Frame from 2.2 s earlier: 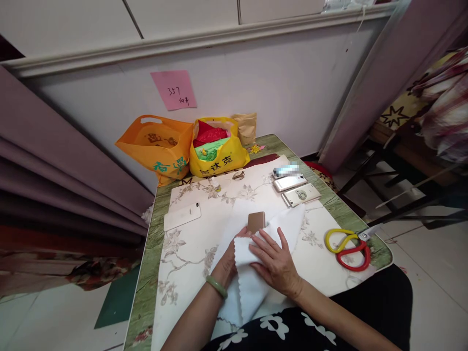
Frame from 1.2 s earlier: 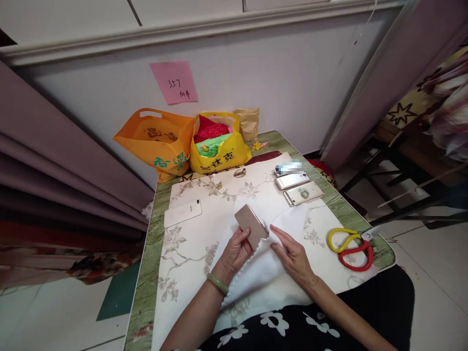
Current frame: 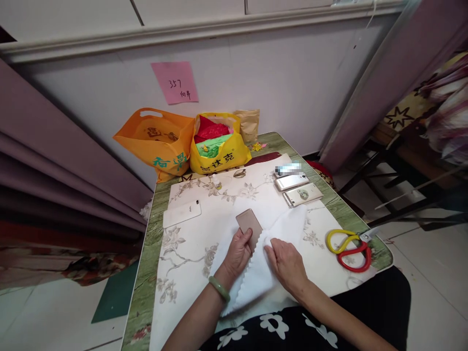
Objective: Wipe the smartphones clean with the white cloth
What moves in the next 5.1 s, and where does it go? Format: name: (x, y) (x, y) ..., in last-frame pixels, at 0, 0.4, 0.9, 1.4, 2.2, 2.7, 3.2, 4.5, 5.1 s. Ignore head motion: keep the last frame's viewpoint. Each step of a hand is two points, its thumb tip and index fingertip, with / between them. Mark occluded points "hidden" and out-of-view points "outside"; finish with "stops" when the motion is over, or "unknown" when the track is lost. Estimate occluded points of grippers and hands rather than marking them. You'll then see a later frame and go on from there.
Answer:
white cloth with zigzag edge: (261, 261) (261, 260) (261, 257) (260, 258) (259, 255) (262, 252) (263, 252) (264, 250) (264, 255)
left hand: (252, 229)/(255, 222) (264, 242)/(266, 230) (263, 235)/(263, 227) (261, 234)/(262, 229) (258, 238)/(260, 230) (257, 255)/(253, 250) (246, 227)/(244, 222) (256, 220)/(252, 215) (265, 238)/(260, 237)
right hand: (267, 246)/(271, 253) (269, 223)/(270, 231) (270, 232)/(272, 241) (269, 233)/(269, 242) (265, 234)/(267, 242) (274, 227)/(278, 237) (269, 232)/(274, 241) (274, 232)/(270, 239) (271, 235)/(268, 239)

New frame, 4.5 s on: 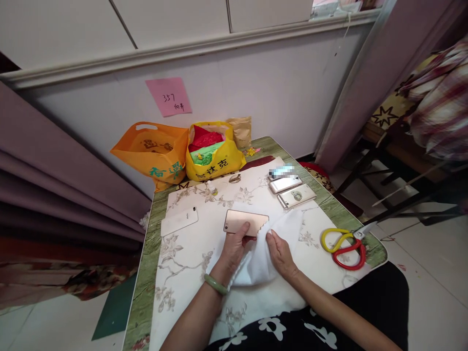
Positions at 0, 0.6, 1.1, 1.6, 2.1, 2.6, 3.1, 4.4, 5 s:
gold smartphone: (246, 223) (251, 232) (247, 221) (256, 232) (256, 222) (250, 237) (249, 231) (254, 227) (251, 224)
left hand: (249, 224)/(246, 219) (259, 241)/(255, 240) (251, 229)/(249, 222) (261, 251)/(264, 239) (259, 230)/(257, 228) (254, 251)/(254, 248) (246, 228)/(236, 219) (247, 225)/(247, 219) (250, 217)/(246, 212)

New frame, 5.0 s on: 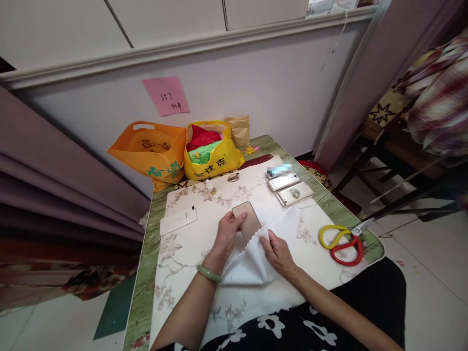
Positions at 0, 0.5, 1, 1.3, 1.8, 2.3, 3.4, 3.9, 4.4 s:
gold smartphone: (249, 222) (258, 231) (256, 229) (252, 223) (258, 228) (252, 234) (247, 232) (254, 226) (259, 234)
left hand: (248, 215)/(244, 210) (260, 240)/(264, 234) (260, 236)/(254, 235) (255, 217)/(249, 219) (259, 235)/(259, 235) (249, 256)/(248, 252) (246, 234)/(246, 226) (258, 225)/(256, 221) (266, 247)/(265, 242)
right hand: (264, 238)/(263, 243) (270, 233)/(265, 238) (270, 234)/(266, 238) (262, 240)/(261, 247) (271, 232)/(265, 235) (272, 231)/(268, 236) (271, 234)/(266, 240) (266, 237)/(262, 242) (275, 232)/(269, 238)

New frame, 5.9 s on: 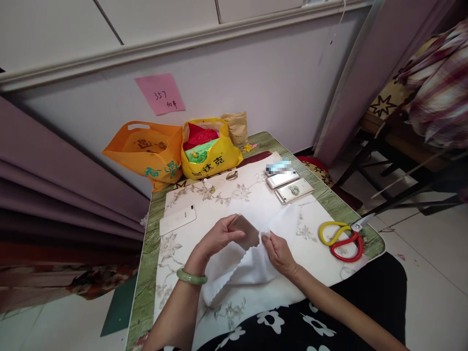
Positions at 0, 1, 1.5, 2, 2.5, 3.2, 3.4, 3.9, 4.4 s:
gold smartphone: (246, 233) (258, 235) (256, 224) (256, 222) (254, 227) (246, 227) (243, 228) (245, 230) (248, 234)
left hand: (249, 237)/(248, 231) (265, 251)/(264, 248) (259, 234)/(256, 233) (259, 228)/(258, 225) (258, 235)/(259, 231) (243, 232)/(246, 240) (242, 235)/(246, 241) (244, 237)/(249, 240) (238, 239)/(248, 250)
right hand: (264, 237)/(262, 243) (273, 230)/(268, 237) (265, 233)/(266, 240) (259, 239)/(263, 239) (261, 238)/(264, 239) (257, 230)/(260, 240) (252, 239)/(259, 240) (252, 241)/(261, 242) (256, 239)/(262, 243)

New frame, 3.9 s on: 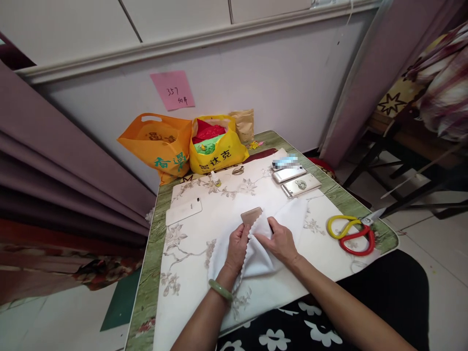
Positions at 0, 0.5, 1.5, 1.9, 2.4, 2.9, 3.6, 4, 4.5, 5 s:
gold smartphone: (251, 218) (254, 222) (244, 227) (248, 224) (251, 227) (249, 223) (246, 220) (244, 220) (239, 219) (243, 220)
left hand: (250, 225)/(255, 229) (245, 226)/(254, 239) (246, 228)/(249, 240) (246, 227)/(251, 237) (244, 226)/(254, 232) (246, 225)/(249, 221) (252, 227)/(253, 227) (248, 225)/(247, 232) (240, 222)/(244, 228) (253, 229)/(252, 233)
right hand: (258, 230)/(267, 232) (262, 227)/(268, 232) (247, 218)/(259, 221) (250, 221)/(260, 224) (260, 226)/(263, 231) (259, 226)/(263, 234) (263, 224)/(266, 233) (264, 223)/(265, 232) (270, 220)/(267, 227) (263, 225)/(265, 221)

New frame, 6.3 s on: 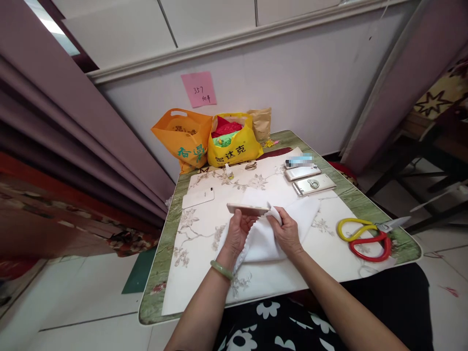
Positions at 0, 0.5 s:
right hand: (270, 216)/(269, 211) (285, 210)/(277, 210)

